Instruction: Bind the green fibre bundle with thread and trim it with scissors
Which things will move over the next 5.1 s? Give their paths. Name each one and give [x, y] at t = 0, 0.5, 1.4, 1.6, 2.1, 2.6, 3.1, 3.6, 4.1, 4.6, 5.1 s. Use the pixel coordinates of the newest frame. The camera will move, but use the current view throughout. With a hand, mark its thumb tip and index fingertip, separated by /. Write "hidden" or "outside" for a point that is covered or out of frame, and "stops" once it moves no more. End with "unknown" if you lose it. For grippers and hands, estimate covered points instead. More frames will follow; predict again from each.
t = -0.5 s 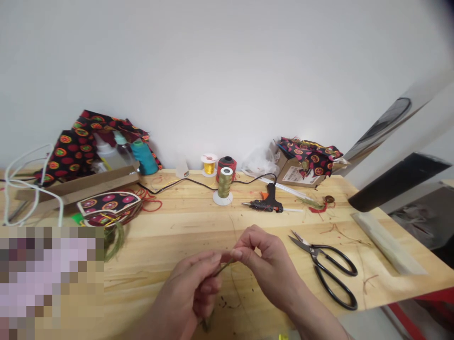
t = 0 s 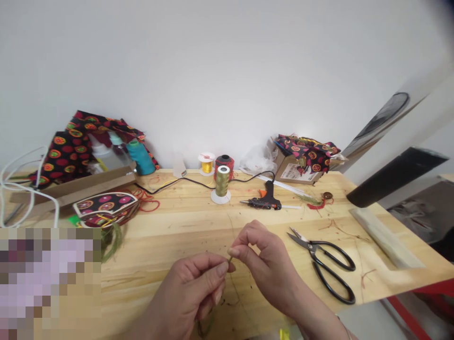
green fibre bundle: [216, 286] [189, 280] [183, 276] [183, 275] [181, 268] [186, 273] [202, 269] [206, 267] [204, 268] [212, 266] [213, 266]
thin olive-gold thread: [231, 225] [231, 225] [231, 225] [231, 225] [231, 238] [231, 234] [229, 234] [230, 234] [228, 226] stops
left hand: [231, 260]/[235, 275] [204, 248]/[205, 261] [194, 240]/[195, 243] [193, 240]/[195, 242] [189, 238]/[192, 240] [193, 238]/[195, 242] [209, 240]/[215, 246] [213, 242]/[219, 247] [213, 241]/[220, 248] [219, 249]/[221, 270] [216, 247]/[221, 266]
right hand: [233, 248]/[238, 260] [239, 265]/[232, 272] [238, 262]/[230, 268] [231, 290]/[229, 300] [235, 281]/[226, 285] [240, 237]/[241, 246] [225, 261]/[218, 267] [221, 266]/[212, 275] [229, 255]/[224, 250] [217, 247]/[223, 255] [221, 245]/[224, 255]

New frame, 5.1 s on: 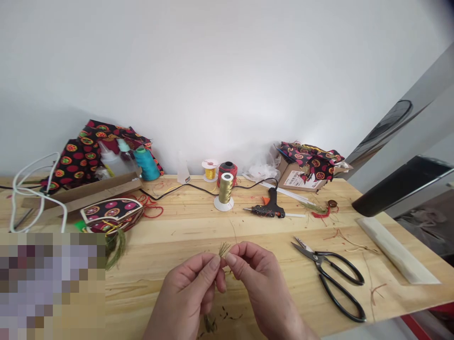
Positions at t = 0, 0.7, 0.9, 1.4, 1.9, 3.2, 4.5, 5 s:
green fibre bundle: [217, 277] [220, 274] [217, 278] [220, 283] [226, 282] [208, 258] [225, 260] [230, 269]
left hand: [220, 256]/[225, 276] [225, 264]/[226, 284] [223, 263]/[225, 280] [225, 265]/[226, 294] [233, 265]/[233, 284] [207, 246]/[206, 230] [201, 255]/[207, 230] [224, 278]/[240, 255]
right hand: [225, 254]/[228, 264] [231, 246]/[231, 257] [241, 237]/[231, 244] [226, 267]/[227, 266] [230, 259]/[237, 266] [216, 261]/[208, 276] [239, 259]/[239, 276] [236, 265]/[227, 289]

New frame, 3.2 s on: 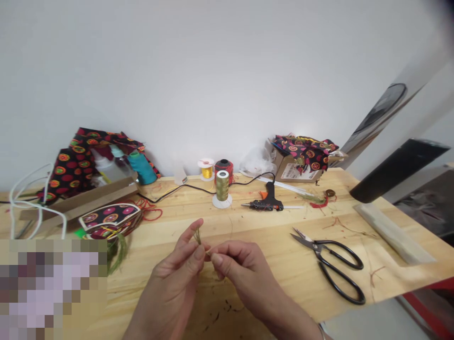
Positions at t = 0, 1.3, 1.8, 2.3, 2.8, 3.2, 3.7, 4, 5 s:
black-handled scissors: [328, 260] [328, 260] [328, 260] [328, 260] [324, 258] [323, 258] [286, 273] [247, 290] [242, 284]
green fibre bundle: [206, 255] [224, 256] [229, 264] [228, 265] [212, 275] [210, 279] stops
left hand: [204, 244]/[203, 228] [198, 253]/[203, 229] [224, 274]/[238, 250] [219, 277]/[234, 276] [218, 256]/[220, 271] [215, 256]/[220, 266] [206, 253]/[210, 256] [209, 256]/[213, 263] [212, 255]/[218, 260]
right hand: [214, 258]/[207, 272] [237, 254]/[238, 270] [234, 260]/[226, 283] [237, 256]/[232, 270] [328, 255]/[320, 245] [334, 267]/[321, 250] unknown

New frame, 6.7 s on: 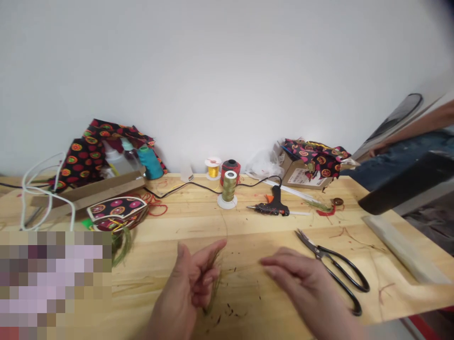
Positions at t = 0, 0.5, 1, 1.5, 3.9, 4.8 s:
green fibre bundle: [213, 279] [213, 287] [219, 286] [220, 290] [194, 252] [213, 257]
thin olive-gold thread: [226, 229] [226, 231] [226, 232] [227, 235] hidden [235, 232]
right hand: [283, 259]/[274, 264] [214, 278]/[213, 270] [224, 266]/[226, 281] [227, 267]/[227, 275] [274, 190]/[280, 183] [229, 267]/[223, 270]

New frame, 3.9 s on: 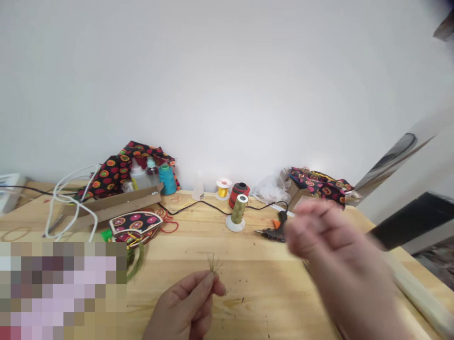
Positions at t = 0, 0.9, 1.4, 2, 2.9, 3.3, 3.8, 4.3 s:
green fibre bundle: [212, 273] [228, 280] [229, 283] [239, 286] [245, 301] [247, 303] [236, 288] [225, 272]
left hand: [218, 274]/[221, 289] [234, 276]/[233, 281] [238, 278]/[234, 284] [245, 286]/[245, 300] [249, 295]/[248, 318] [250, 298]/[252, 319] [235, 273]/[240, 273] [228, 268]/[231, 257]
right hand: [296, 222]/[301, 217] [243, 293]/[237, 296] [234, 294]/[238, 292] [243, 279]/[246, 289] [246, 290]/[252, 300] [243, 288]/[253, 300] [245, 268]/[233, 253] [230, 278]/[224, 289]

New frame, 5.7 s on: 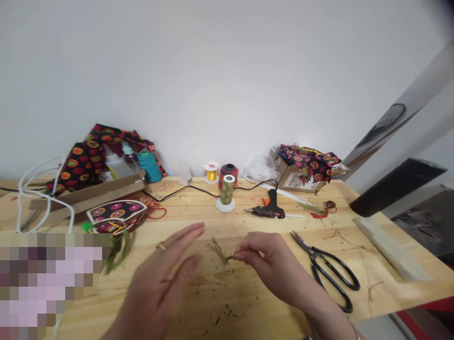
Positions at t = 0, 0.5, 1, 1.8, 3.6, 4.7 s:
black-handled scissors: [324, 266] [324, 266] [324, 266] [318, 268] [275, 311] [324, 269]
green fibre bundle: [224, 256] [228, 261] [226, 263] [211, 279] [184, 280] [216, 280]
left hand: [194, 256]/[201, 229] [224, 267]/[236, 248] [214, 275]/[229, 277] [218, 256]/[219, 274] [191, 242]/[188, 241] [222, 261]/[224, 285]
right hand: [238, 253]/[238, 266] [235, 254]/[234, 273] [232, 257]/[227, 272] [322, 277]/[312, 257] [285, 324]/[278, 319] [223, 266]/[222, 268]

